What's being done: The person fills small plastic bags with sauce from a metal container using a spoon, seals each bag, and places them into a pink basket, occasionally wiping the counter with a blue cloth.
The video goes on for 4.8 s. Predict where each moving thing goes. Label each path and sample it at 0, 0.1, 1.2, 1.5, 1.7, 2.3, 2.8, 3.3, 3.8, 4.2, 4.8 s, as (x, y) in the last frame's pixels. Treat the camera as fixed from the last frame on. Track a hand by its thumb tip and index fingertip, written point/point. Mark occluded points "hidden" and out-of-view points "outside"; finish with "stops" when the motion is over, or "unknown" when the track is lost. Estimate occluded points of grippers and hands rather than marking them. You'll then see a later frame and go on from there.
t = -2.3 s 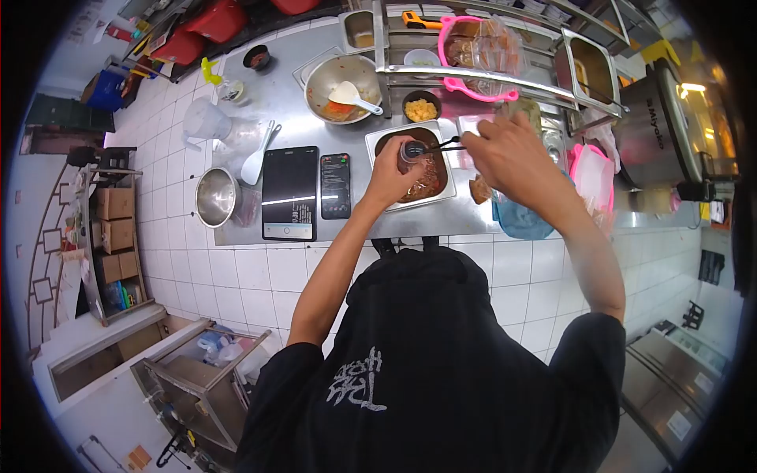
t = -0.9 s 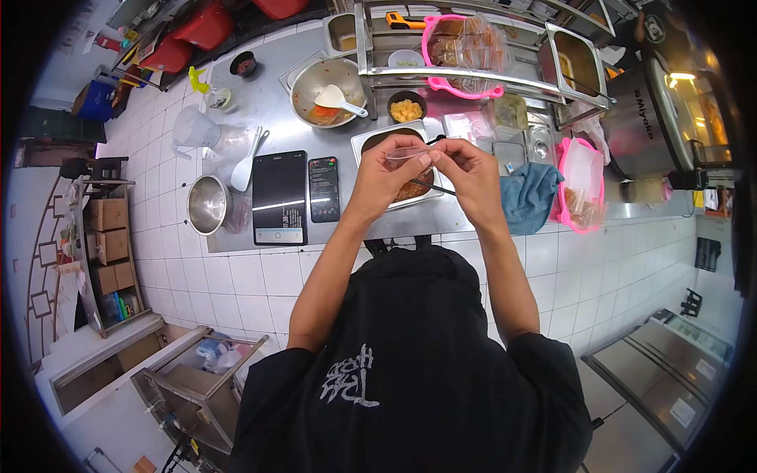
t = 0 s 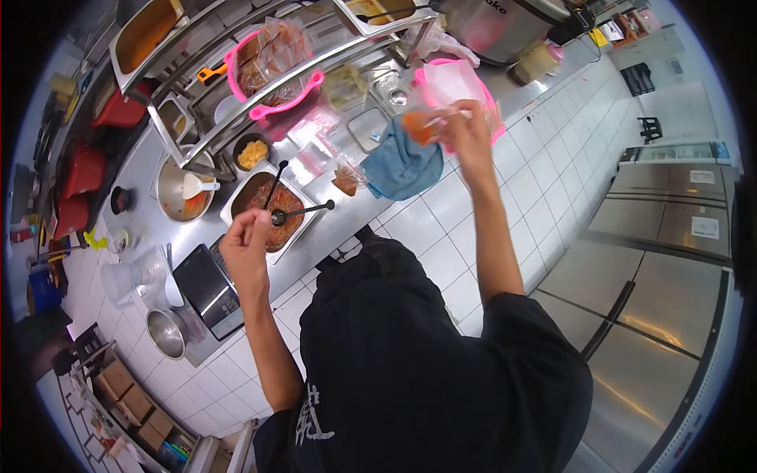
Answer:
black long-handled spoon: (302, 212) (302, 212) (302, 212) (302, 212) (302, 212) (302, 212) (302, 212) (302, 212) (302, 212) (302, 212) (286, 226)
small clear plastic bag: (426, 124) (458, 114) (472, 101) stops
small clear plastic bag: hidden hidden hidden (323, 149) (323, 138) (311, 203) (292, 282) (278, 288) (279, 306) (280, 312) (275, 278)
left hand: (262, 213)/(263, 210) (268, 213)/(270, 212) (257, 242)/(275, 244) (246, 275)/(264, 273) (247, 277)/(265, 275) (297, 264)/(296, 253) (289, 283)/(293, 279) (271, 291)/(265, 293) (267, 304)/(265, 293) (285, 314)/(257, 290) (287, 276)/(267, 269)
right hand: (452, 106)/(451, 105) (479, 97)/(479, 96) (306, 160)/(316, 145) (315, 147)/(320, 144) (320, 138)/(318, 127) (315, 204)/(314, 209) (292, 285)/(303, 280) (277, 278)/(283, 275) (279, 296)/(280, 291) (277, 300)/(294, 301) (294, 225)/(295, 218)

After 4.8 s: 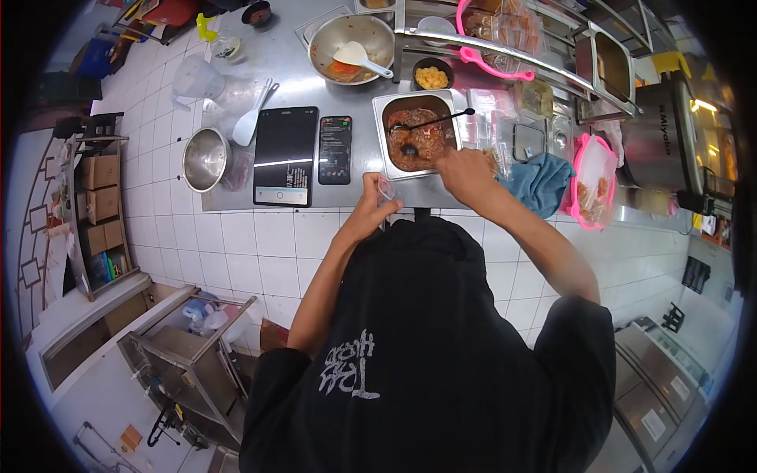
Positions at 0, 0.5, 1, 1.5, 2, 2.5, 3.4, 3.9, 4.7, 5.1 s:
black long-handled spoon: (428, 158) (443, 155) (452, 157) (467, 147) (475, 139) (462, 118) (463, 129) (477, 117) (454, 162) (468, 128)
small clear plastic bag: (386, 192) (381, 184) (375, 168) (395, 140) (413, 135) (432, 129) (425, 126) (417, 120) (403, 131) (444, 129)
left hand: (402, 200)/(384, 178) (397, 197)/(380, 175) (396, 179)/(378, 159) (406, 156)/(399, 126) (427, 151)/(433, 116) (453, 144)/(450, 113) (441, 134)/(429, 115) (430, 131)/(419, 113) (426, 136)/(409, 117) (455, 139)/(456, 114)
right hand: (445, 165)/(448, 160) (470, 160)/(468, 170) (483, 165)/(480, 170) (501, 161)/(493, 170) (512, 138)/(510, 150) (487, 111)/(487, 111) (499, 135)/(505, 127) (522, 125)/(532, 130) (473, 172)/(483, 169) (473, 136)/(476, 128)

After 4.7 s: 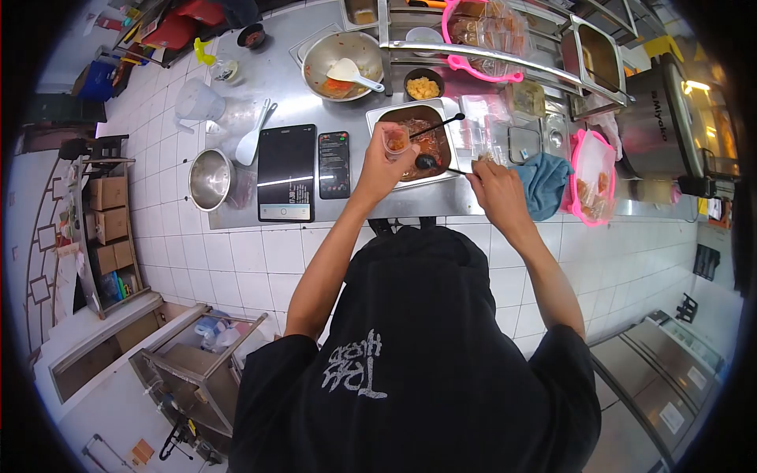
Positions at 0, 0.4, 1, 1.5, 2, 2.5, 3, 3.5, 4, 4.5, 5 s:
black long-handled spoon: (447, 169) (442, 136) stops
small clear plastic bag: (396, 142) (433, 137) (450, 152) (537, 176) (600, 181) stops
small clear plastic bag: hidden hidden hidden hidden hidden hidden (482, 129) (461, 196) (456, 191) (436, 182) (431, 198)
left hand: (417, 146)/(400, 129) (443, 146)/(443, 121) (480, 149)/(479, 142) (462, 135)/(464, 131) (525, 229)/(535, 199) (498, 219)/(504, 203) (440, 209)/(429, 229) (451, 191)/(454, 184) (439, 188)/(433, 198) (437, 176)/(430, 185) (445, 183)/(441, 175)
right hand: (467, 177)/(477, 173) (459, 141)/(462, 133) (488, 146)/(489, 148) (584, 170)/(581, 170) (624, 193)/(626, 193) (542, 188)/(546, 184) (474, 131)/(483, 131) (472, 187)/(460, 193) (484, 194)/(492, 195) (447, 204)/(455, 198) (454, 192)/(454, 190)

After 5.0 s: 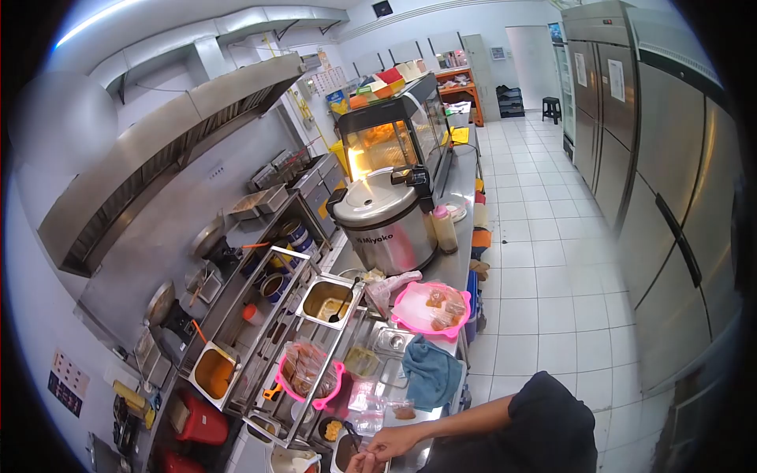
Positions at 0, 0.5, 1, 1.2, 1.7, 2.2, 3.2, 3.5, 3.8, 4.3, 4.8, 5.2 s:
black long-handled spoon: (354, 438) (354, 438) (354, 438) (354, 438) (354, 438) (361, 458) (367, 451) (371, 444) (374, 436) (352, 434) (340, 431) (336, 444)
small clear plastic bag: (381, 467) (391, 472) outside outside outside outside outside outside outside (348, 461) (354, 448) (351, 450)
left hand: (372, 458)/(372, 456) (373, 457)/(378, 459) outside outside outside outside outside outside outside (361, 464)/(340, 455) (366, 449)/(343, 442) (356, 445)/(342, 443)
right hand: (376, 457)/(381, 453) (380, 455)/(389, 458) outside/(391, 471) outside outside (361, 442)/(361, 440) (378, 435)/(384, 433) (381, 428)/(387, 426) (383, 423)/(391, 423) (354, 414)/(358, 411) (334, 415)/(333, 412) (334, 434)/(333, 428)

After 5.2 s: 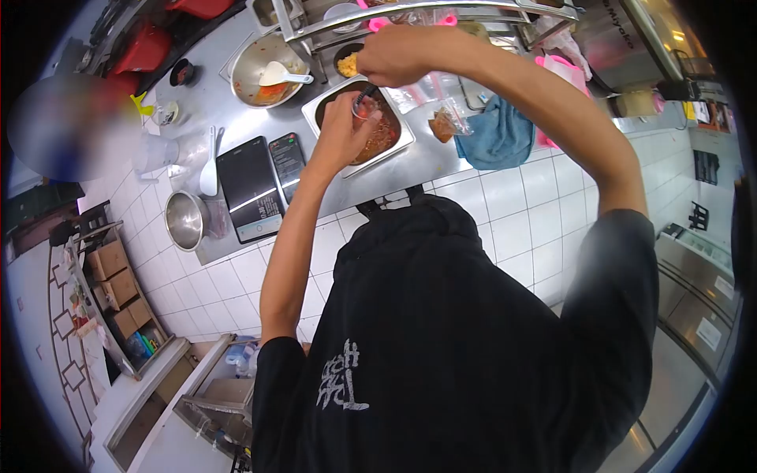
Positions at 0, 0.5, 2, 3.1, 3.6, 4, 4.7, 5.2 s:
black long-handled spoon: (365, 92) (367, 90) (388, 130) (390, 137) stops
small clear plastic bag: (364, 111) (358, 107) (342, 136) (415, 105) (564, 111) (570, 104) stops
small clear plastic bag: hidden hidden hidden hidden hidden hidden (410, 87) (435, 89)
left hand: (379, 112)/(364, 94) (366, 110)/(351, 96) (326, 121)/(325, 88) (426, 84)/(425, 77) (482, 119)/(491, 107) (488, 152)/(492, 133) (481, 206)/(476, 184) (376, 190)/(377, 183)
right hand: (377, 76)/(382, 69) (393, 71)/(384, 69) (389, 111)/(389, 100) (458, 90)/(457, 89) (596, 108)/(595, 108) (547, 110)/(551, 104) (414, 86)/(422, 77) (433, 72)/(435, 70)

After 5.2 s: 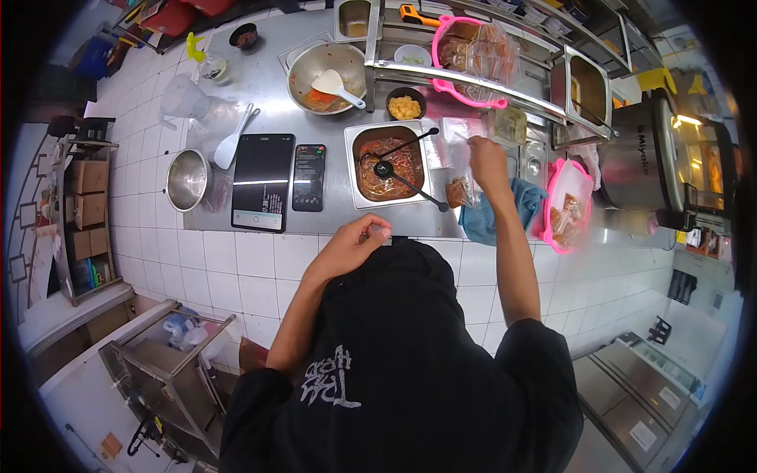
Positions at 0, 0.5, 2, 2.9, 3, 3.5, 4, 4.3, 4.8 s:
black long-handled spoon: (409, 186) (409, 186) (409, 186) (396, 192) (395, 187) (402, 184) (424, 184) (434, 169) (427, 174)
small clear plastic bag: (465, 160) (380, 206) (370, 240) (357, 222) (358, 221) (354, 220) (347, 202) (366, 177) (391, 171)
left hand: (388, 232)/(389, 226) (381, 225)/(382, 223) (380, 249)/(381, 221) (374, 234)/(357, 210) (374, 236)/(357, 212) (373, 232)/(357, 210) (365, 212)/(349, 197) (373, 191)/(359, 168) (403, 178)/(381, 150)
right hand: (470, 145)/(472, 143) (384, 230)/(388, 226) (374, 245)/(380, 258) (411, 197)/(413, 195) (408, 195)/(412, 195) (431, 181)/(419, 188) (453, 191)/(441, 194) (470, 185)/(456, 186) (455, 202)/(444, 195)

